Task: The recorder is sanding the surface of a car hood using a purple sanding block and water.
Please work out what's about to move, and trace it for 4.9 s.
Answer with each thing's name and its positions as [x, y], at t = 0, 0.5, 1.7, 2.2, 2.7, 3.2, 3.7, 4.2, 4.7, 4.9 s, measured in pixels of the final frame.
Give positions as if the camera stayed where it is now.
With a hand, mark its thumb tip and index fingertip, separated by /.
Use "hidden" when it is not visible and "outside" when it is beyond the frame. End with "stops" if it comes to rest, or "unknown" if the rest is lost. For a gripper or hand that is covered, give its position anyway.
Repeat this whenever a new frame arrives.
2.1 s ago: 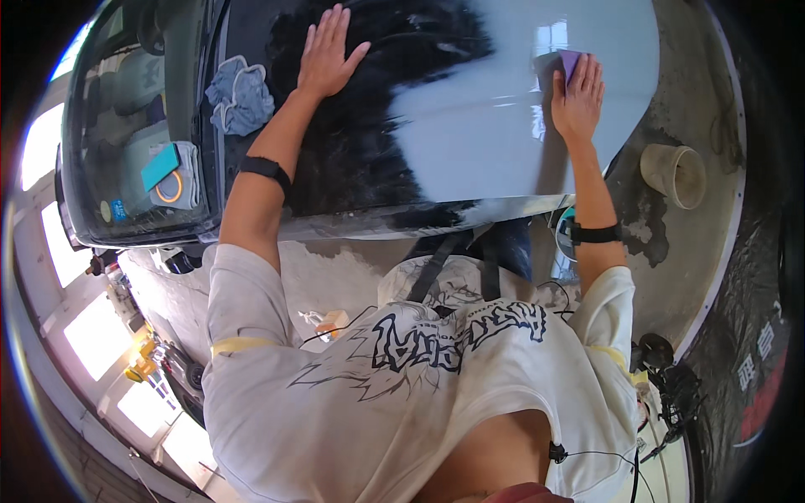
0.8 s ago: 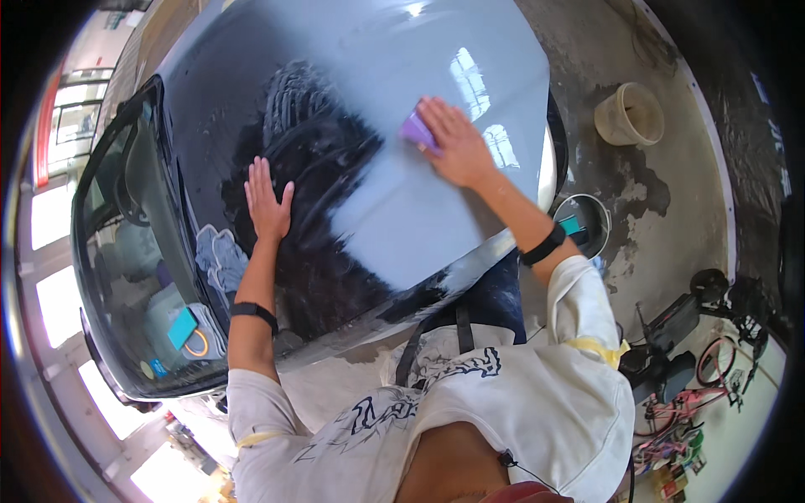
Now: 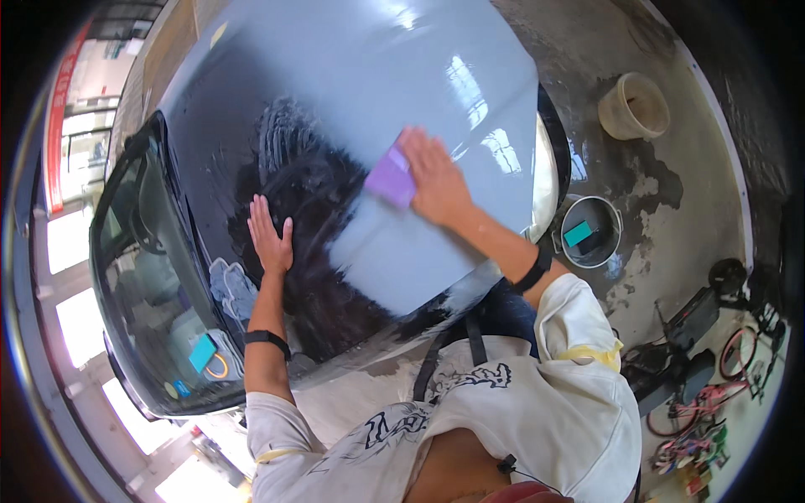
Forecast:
purple sandpaper sheet: [394, 176] [490, 67] [342, 230] [496, 13] [420, 104] [377, 205] [544, 57] [692, 194] [720, 450] [665, 489]
right hand: [417, 160]/[418, 122] [484, 76]/[503, 51] [355, 218]/[340, 185] [486, 30]/[506, 13] [414, 125]/[409, 94] [388, 210]/[374, 178] [532, 66]/[538, 61] [682, 190]/[680, 193] [715, 446]/[708, 442] [665, 487]/[659, 487]

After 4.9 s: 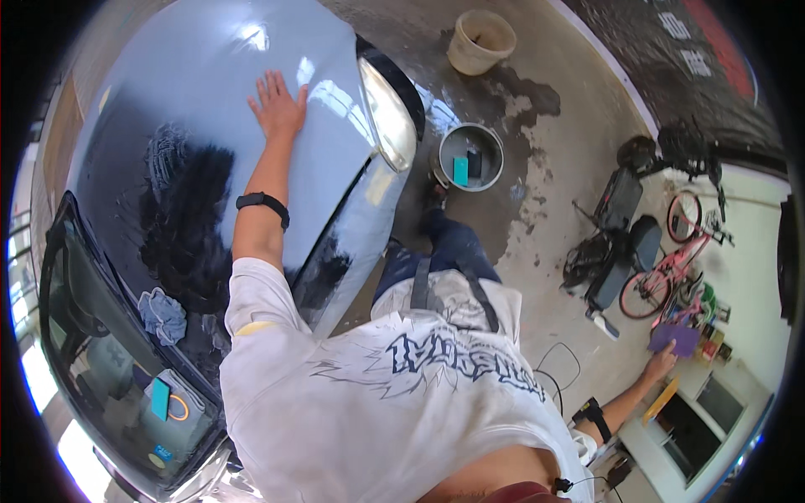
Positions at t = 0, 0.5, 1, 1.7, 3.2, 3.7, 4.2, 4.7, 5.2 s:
purple sandpaper sheet: [674, 340] [648, 283] [647, 152] [550, 25] [198, 114] [194, 108] [195, 111] stops
left hand: [302, 88]/[274, 72] [322, 131]/[291, 118] [345, 143]/[308, 139] [347, 144]/[304, 153] [292, 182]/[297, 219] [281, 143]/[283, 179] [299, 111]/[305, 147] [293, 134]/[305, 172] [298, 140]/[309, 174]
right hand: [671, 337]/[666, 343] [648, 284]/[649, 287] [646, 161]/[650, 157] [556, 28]/[554, 21] [209, 106]/[181, 123] stops

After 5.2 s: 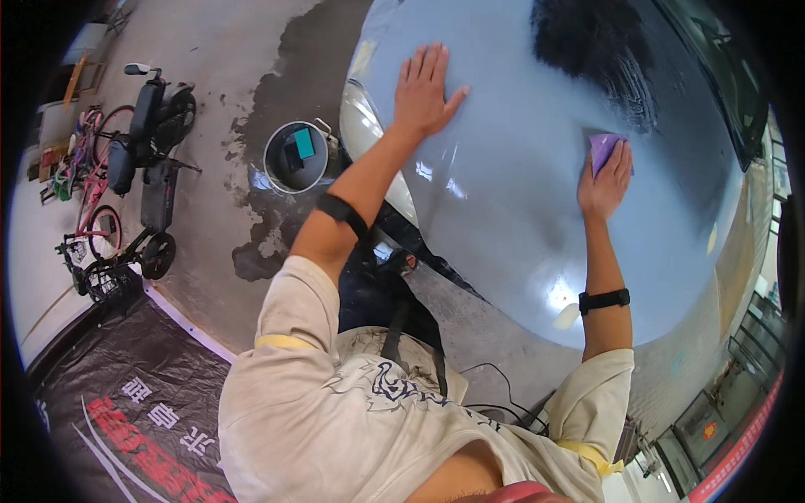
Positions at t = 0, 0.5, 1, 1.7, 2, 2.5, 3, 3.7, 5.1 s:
purple sandpaper sheet: [605, 152] [622, 163] [640, 185] [644, 195] [642, 189] [642, 186] [641, 113] hidden hidden
left hand: [468, 92]/[446, 52] [451, 107]/[450, 65] [441, 63]/[460, 31] [419, 137]/[453, 97] [416, 145]/[448, 100] [454, 201]/[477, 149] [326, 192]/[319, 178] [365, 205]/[361, 206] [340, 194]/[338, 192]
right hand: [591, 157]/[622, 142] [610, 169]/[632, 153] [630, 194]/[644, 179] [634, 196]/[649, 183] [632, 193]/[647, 177] [640, 183]/[649, 166] [636, 135]/[647, 118] unknown

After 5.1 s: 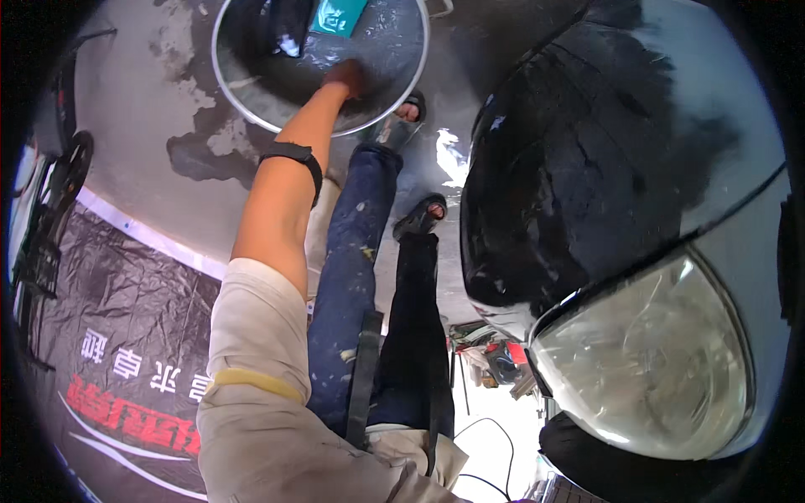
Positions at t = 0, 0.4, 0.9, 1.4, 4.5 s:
purple sandpaper sheet: hidden [290, 42] hidden [721, 462] hidden
left hand: [359, 88]/[354, 78] [291, 56]/[290, 37] unknown

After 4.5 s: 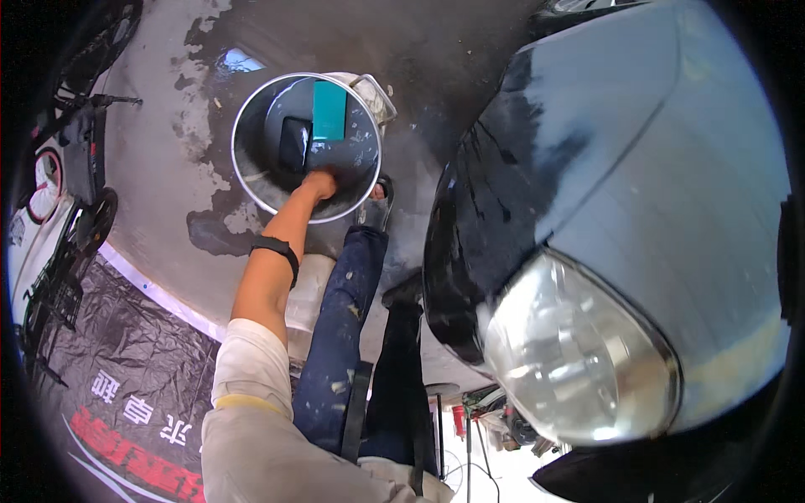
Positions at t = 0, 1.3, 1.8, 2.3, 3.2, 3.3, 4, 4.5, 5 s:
purple sandpaper sheet: hidden [696, 454] [706, 449] hidden [715, 437] [704, 440] hidden hidden hidden
left hand: [330, 184]/[335, 173] [677, 454]/[720, 450] [681, 451]/[725, 445] unknown

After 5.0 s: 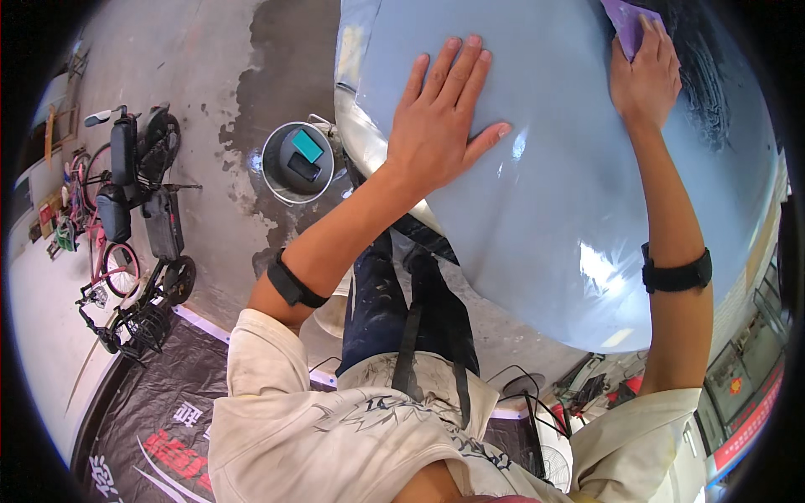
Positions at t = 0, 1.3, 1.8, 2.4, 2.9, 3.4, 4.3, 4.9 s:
purple sandpaper sheet: hidden [440, 96] [430, 70] [430, 58] [435, 87] [455, 87] [446, 105] [450, 56]
left hand: [506, 128]/[488, 56] [426, 116]/[431, 51] [409, 99]/[420, 46] [432, 73]/[438, 26] [460, 107]/[483, 70] [468, 99]/[485, 60] [454, 128]/[454, 80] [468, 73]/[485, 37]

